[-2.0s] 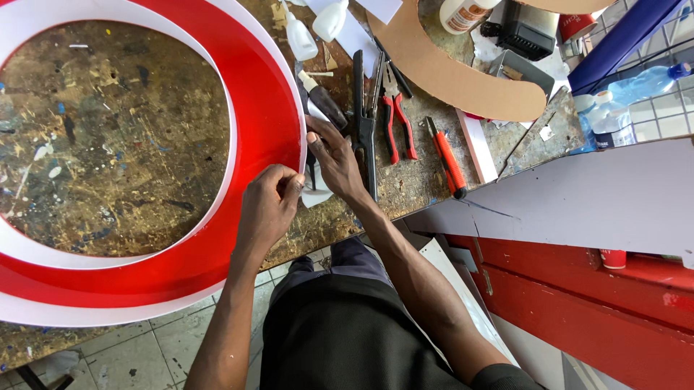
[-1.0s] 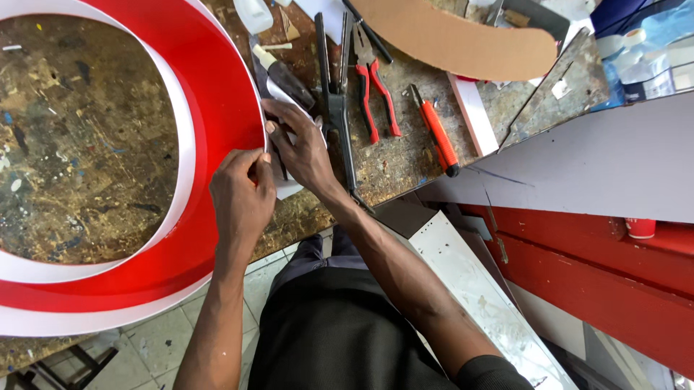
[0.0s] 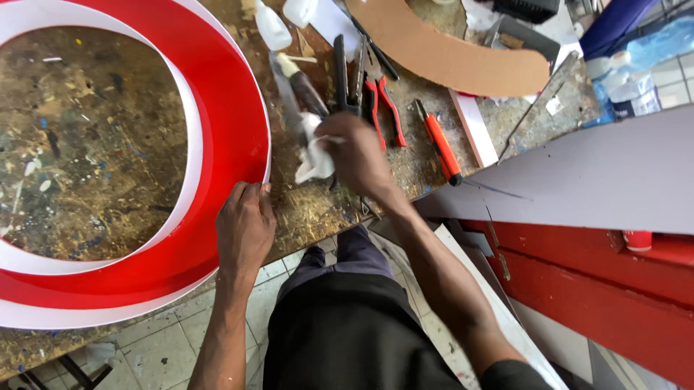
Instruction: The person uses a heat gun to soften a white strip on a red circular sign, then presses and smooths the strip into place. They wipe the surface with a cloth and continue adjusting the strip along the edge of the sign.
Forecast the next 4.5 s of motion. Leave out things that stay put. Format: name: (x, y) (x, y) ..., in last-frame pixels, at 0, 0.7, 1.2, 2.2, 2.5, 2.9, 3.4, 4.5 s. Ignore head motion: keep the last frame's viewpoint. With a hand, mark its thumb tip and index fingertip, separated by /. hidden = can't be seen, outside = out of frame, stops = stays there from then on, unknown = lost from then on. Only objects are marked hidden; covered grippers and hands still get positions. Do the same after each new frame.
red and white ring-shaped sign: (232, 135) (223, 125) (224, 125) (250, 196) (251, 159) (244, 119) (243, 129) (232, 125)
white cloth: (314, 152) (248, 130) (255, 138) (226, 136) (208, 69) (230, 219) outside (340, 98)
left hand: (266, 183)/(266, 202) (258, 198)/(265, 186) (252, 198)/(268, 197) (190, 187)/(178, 161) (193, 194)/(187, 167) (173, 188)/(172, 161) (163, 188)/(171, 166) (269, 166)/(261, 134)
right hand: (318, 144)/(314, 134) (249, 139)/(261, 99) (255, 146)/(268, 107) (243, 161)/(226, 135) (240, 82)/(237, 88) (224, 237)/(211, 231) outside (343, 100)/(353, 66)

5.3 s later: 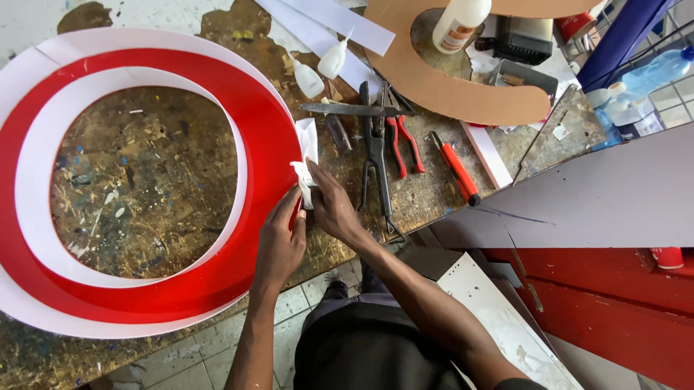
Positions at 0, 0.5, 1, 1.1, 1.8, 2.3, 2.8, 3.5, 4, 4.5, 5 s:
red and white ring-shaped sign: (271, 168) (269, 163) (265, 152) (264, 143) (253, 123) (253, 123) (253, 123) (253, 123) (271, 159) (264, 166) (263, 164)
white cloth: (306, 160) (317, 156) (320, 162) (320, 162) (320, 162) (320, 162) (320, 162) (320, 162) (311, 175) (321, 171) (305, 203)
small white glue bottle: (308, 79) (308, 79) (294, 84) (302, 82) (324, 64) (311, 13) outside outside stops
small white glue bottle: (333, 60) (333, 60) (333, 60) (333, 60) (374, 48) (350, 13) outside outside stops
left hand: (301, 213)/(300, 188) (318, 190)/(301, 163) (315, 183)/(283, 155) (310, 168)/(285, 141) (325, 77)/(319, 59) (325, 22)/(312, 4) outside (299, 115)/(292, 93) (301, 209)/(303, 189) (290, 220)/(293, 195) (291, 197)/(294, 175)
right hand: (314, 191)/(305, 161) (336, 145)/(325, 123) (295, 106)/(301, 86) (305, 96)/(306, 81) (378, 55)/(380, 22) (355, 22)/(354, 3) outside (354, 67)/(353, 45) (320, 202)/(311, 194) (330, 195)/(317, 181) (308, 230)/(296, 209)

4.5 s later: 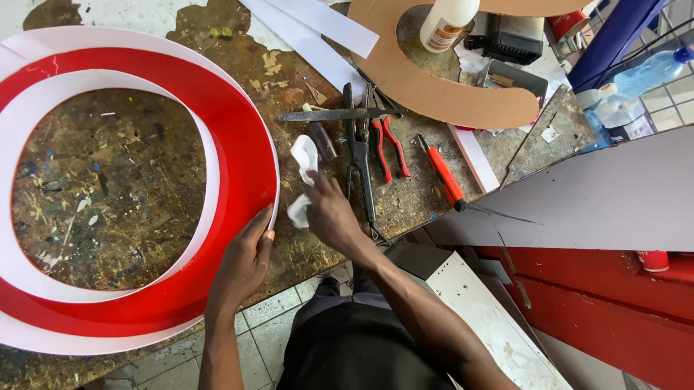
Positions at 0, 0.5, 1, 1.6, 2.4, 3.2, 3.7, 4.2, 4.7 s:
red and white ring-shaped sign: (245, 173) (244, 171) (241, 173) (240, 168) (226, 152) (164, 137) (214, 144) (227, 153) (233, 162)
white cloth: (304, 179) (287, 213) (284, 215) (287, 182) (285, 182) (300, 173) (300, 173) (300, 170) (299, 165)
left hand: (270, 233)/(273, 205) (271, 209)/(275, 184) (274, 205)/(272, 181) (276, 196)/(271, 177) (269, 198)/(267, 177) (221, 225)/(166, 165) (260, 206)/(259, 184) (264, 200)/(256, 177) (262, 201)/(262, 177)
right hand: (314, 203)/(300, 189) (290, 241)/(278, 218) (296, 241)/(275, 227) (298, 221)/(290, 185) (295, 227)/(285, 183) (214, 179)/(211, 163) (253, 167)/(240, 156) (293, 211)/(294, 179) (302, 207)/(297, 180)

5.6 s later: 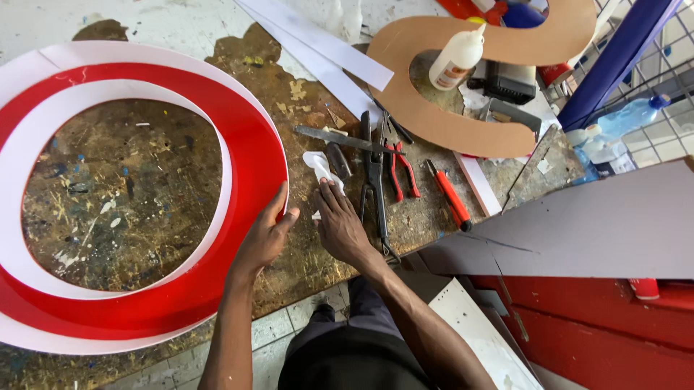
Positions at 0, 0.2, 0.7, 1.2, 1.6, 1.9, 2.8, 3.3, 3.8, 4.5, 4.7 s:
red and white ring-shaped sign: (257, 173) (256, 170) (263, 168) (285, 152) (293, 149) (301, 149) (281, 196) (281, 196) (281, 196) (281, 196) (280, 178)
white cloth: (323, 177) (324, 179) (315, 163) (300, 182) (291, 101) (313, 176) (217, 150) (231, 141) (347, 169) (342, 180) (342, 180)
left hand: (297, 211)/(286, 183) (289, 201)/(292, 168) (292, 180)/(280, 157) (291, 147)/(284, 137) (284, 178)/(290, 169) (259, 134)/(257, 125) (281, 153)/(266, 143) (240, 165)/(234, 150) (295, 234)/(299, 211) (241, 172)/(233, 147) (234, 229)/(229, 213)
right hand: (319, 220)/(315, 191) (322, 222)/(316, 193) (310, 204)/(302, 173) (298, 185)/(296, 158) (308, 106)/(304, 84) (321, 178)/(315, 171) (339, 153)/(328, 141) (304, 186)/(293, 171) (340, 200)/(339, 166) (318, 165)/(312, 147) (287, 228)/(302, 193)

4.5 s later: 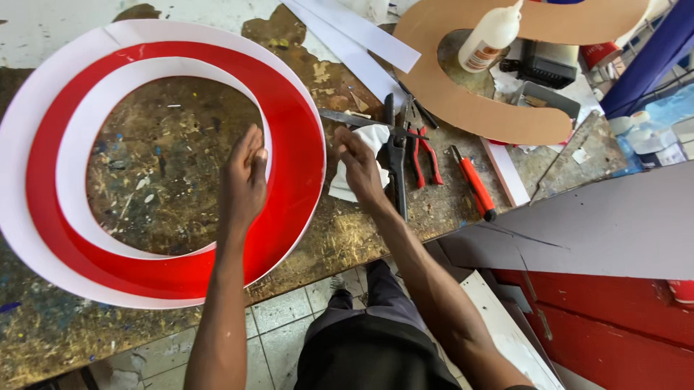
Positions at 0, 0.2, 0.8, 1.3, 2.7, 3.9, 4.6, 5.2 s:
red and white ring-shaped sign: (295, 163) (298, 151) (282, 168) (290, 186) (279, 173) (276, 167) (281, 179) (279, 172)
left hand: (263, 151)/(256, 127) (257, 207)/(252, 192) (263, 190)/(262, 168) (264, 185)/(261, 169) (258, 143)/(265, 135) (257, 144)/(264, 132) (254, 143)/(261, 135) (259, 141)/(262, 136)
right hand: (339, 146)/(333, 128) (307, 207)/(323, 174) (294, 173)/(318, 133) (295, 159)/(317, 121) (292, 145)/(310, 112) (298, 138)/(310, 111) (295, 148)/(314, 115) (303, 165)/(327, 131)

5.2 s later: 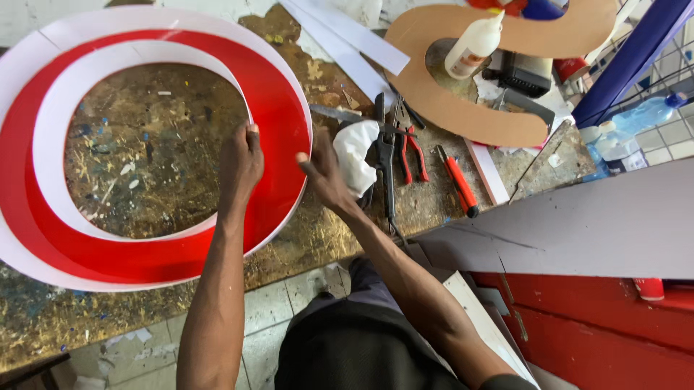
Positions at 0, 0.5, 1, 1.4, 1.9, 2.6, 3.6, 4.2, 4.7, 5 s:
red and white ring-shaped sign: (281, 141) (285, 143) (287, 162) (286, 156) (301, 174) (294, 160) (272, 154) (272, 134) (292, 100) (290, 93)
left hand: (252, 128)/(255, 125) (260, 140)/(251, 122) (255, 202)/(250, 176) (269, 147)/(238, 113) (294, 150)/(268, 128) (276, 187)/(266, 156) (296, 179)/(294, 164) (278, 225)/(284, 212) (266, 192)/(264, 187) (269, 185)/(263, 185)
right hand: (296, 152)/(320, 122) (287, 155)/(303, 116) (291, 143)/(310, 110) (305, 180)/(304, 167) (313, 146)/(311, 124) (311, 143)/(318, 123) (308, 174)/(294, 155) (293, 191)/(291, 189) (283, 177)/(284, 174) (275, 175)/(283, 170)

